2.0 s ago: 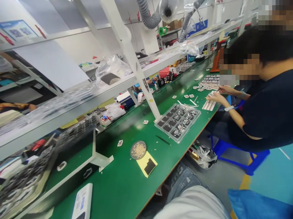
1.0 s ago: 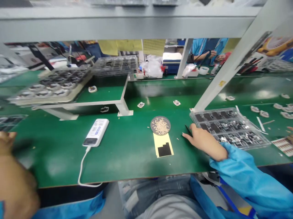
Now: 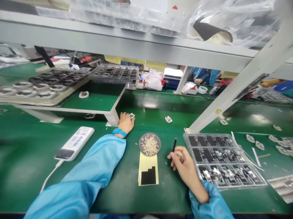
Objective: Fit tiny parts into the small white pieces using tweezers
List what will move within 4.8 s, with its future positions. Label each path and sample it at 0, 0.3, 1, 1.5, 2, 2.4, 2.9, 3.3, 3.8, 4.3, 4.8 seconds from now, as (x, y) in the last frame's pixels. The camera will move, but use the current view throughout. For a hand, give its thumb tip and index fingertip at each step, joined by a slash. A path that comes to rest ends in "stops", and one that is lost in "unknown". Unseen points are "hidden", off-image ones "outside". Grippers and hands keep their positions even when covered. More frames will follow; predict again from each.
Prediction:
black tweezers: (174, 148) (172, 149) (161, 157) (164, 155) (164, 158) (163, 160) (163, 161) (163, 162) (162, 161) (162, 160) (197, 146)
small white plastic housing: (132, 116) (135, 117) (142, 166) (144, 165) (144, 165) (144, 165) (144, 165) (144, 165) (144, 165) (144, 167) (144, 162)
left hand: (134, 118)/(131, 114) (137, 120)/(136, 117) (146, 162)/(148, 161) (145, 163)/(148, 161) stops
right hand: (172, 152)/(173, 152) (164, 151)/(162, 152) (153, 162)/(154, 158) (154, 161)/(155, 159) (153, 163)/(151, 161) (152, 164)/(150, 163) (153, 165)/(151, 164) (152, 166)/(151, 164) (152, 167)/(151, 164) (153, 167)/(153, 167) (191, 148)/(185, 146)

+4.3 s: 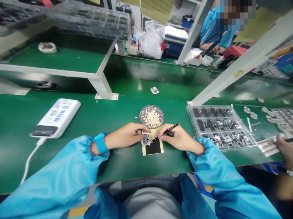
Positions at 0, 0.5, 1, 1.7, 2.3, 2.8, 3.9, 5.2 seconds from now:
black tweezers: (165, 132) (209, 117) (226, 122) (226, 112) (225, 116) (185, 118) (163, 123) (163, 123)
small white plastic housing: (146, 139) (149, 137) (151, 139) (146, 135) (149, 135) (145, 133) (150, 125) (152, 125)
left hand: (148, 136)/(151, 134) (147, 136)/(152, 132) (152, 137)/(152, 130) (149, 132)/(150, 128) (151, 131)/(152, 128) (148, 127)/(150, 125) (147, 132)/(151, 119) (151, 129)/(151, 121)
right hand: (159, 138)/(159, 138) (203, 116)/(195, 116) (218, 125)/(221, 122) (221, 118)/(222, 117) (220, 119)/(221, 117) (179, 120)/(177, 119) (153, 126)/(153, 130) (151, 127)/(154, 123)

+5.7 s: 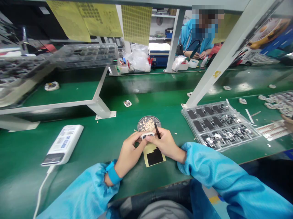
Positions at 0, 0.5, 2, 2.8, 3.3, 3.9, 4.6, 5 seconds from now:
black tweezers: (157, 131) (157, 129) (165, 127) (160, 135) (160, 136) (160, 136) (164, 133) (162, 132)
small white plastic housing: (147, 136) (148, 133) (127, 104) stops
small white plastic housing: (127, 103) (127, 103) hidden (142, 146) (142, 146) (141, 147) (140, 146) (144, 146)
small black electronic module: (146, 137) (147, 133) (127, 104) stops
left hand: (147, 139)/(149, 132) (148, 135)/(149, 131) (127, 106)/(122, 106) (151, 154)/(151, 139) (150, 153)/(151, 141) (151, 153)/(151, 141) (151, 143)/(150, 140) (151, 144)/(152, 140)
right hand: (145, 137)/(149, 138) (146, 134)/(149, 133) (161, 124)/(159, 132) (155, 139)/(157, 137) (155, 138)/(157, 138) (155, 139)/(157, 138) (163, 132)/(163, 133) (158, 132)/(158, 133)

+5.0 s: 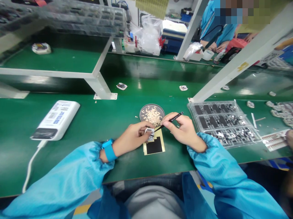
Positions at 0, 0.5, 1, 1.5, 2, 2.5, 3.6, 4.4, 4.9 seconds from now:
small white plastic housing: (149, 134) (150, 135) (150, 135) (150, 135) (150, 133) (149, 132) (150, 132) (150, 130) (146, 126)
left hand: (152, 133)/(154, 130) (153, 134)/(156, 129) (153, 134)/(156, 130) (152, 134)/(156, 130) (152, 133)/(155, 128) (152, 132)/(155, 127) (154, 133)/(155, 125) (154, 132)/(155, 124) (148, 127)/(150, 120)
right hand: (164, 122)/(163, 123) (164, 122)/(163, 124) (163, 122)/(163, 124) (163, 125)/(163, 125) (163, 131)/(161, 131) (163, 132)/(161, 131) (158, 128)/(157, 127) stops

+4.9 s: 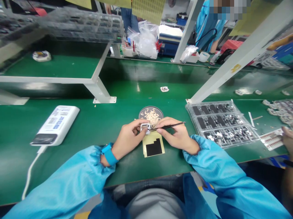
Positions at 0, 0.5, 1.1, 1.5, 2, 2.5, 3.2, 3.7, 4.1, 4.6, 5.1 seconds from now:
black tweezers: (168, 126) (167, 126) (183, 117) (233, 125) (232, 137) (160, 133) (161, 125) (161, 124) (161, 124) (161, 124) (159, 122)
small black electronic module: hidden hidden hidden hidden (222, 136) (147, 128) (148, 127) (148, 127) (147, 127) (149, 128) (147, 126)
right hand: (158, 131)/(157, 129) (156, 131)/(156, 129) (186, 113)/(179, 118) (224, 125)/(227, 128) (224, 136)/(226, 131) (151, 137)/(152, 131) (151, 128)/(157, 138) (151, 127)/(157, 136) (150, 127)/(157, 134) (151, 129)/(151, 126) (150, 127)/(151, 130)

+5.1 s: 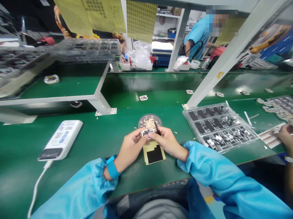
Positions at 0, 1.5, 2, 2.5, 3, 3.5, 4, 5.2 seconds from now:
black tweezers: (157, 128) (158, 127) (159, 122) (169, 116) (169, 128) (169, 131) (167, 135) (165, 130)
small white plastic housing: (147, 133) (148, 130) (149, 127) (148, 135) (146, 138) (146, 139) (147, 139) (146, 141)
small black electronic module: (146, 133) (147, 131) (148, 128) (149, 136) (147, 139) (147, 139) (148, 140) (147, 142)
left hand: (150, 135)/(152, 130) (150, 131)/(151, 127) (150, 128)/(149, 124) (149, 134)/(151, 132) (150, 135)/(151, 140) (150, 136)/(152, 134) (150, 136)/(153, 133) (151, 137)/(154, 134)
right hand: (148, 134)/(151, 137) (148, 129)/(150, 129) (148, 126)/(150, 127) (166, 116)/(168, 123) (163, 132)/(163, 129) (161, 135)/(160, 132) (157, 139)/(156, 136) (158, 134)/(157, 133)

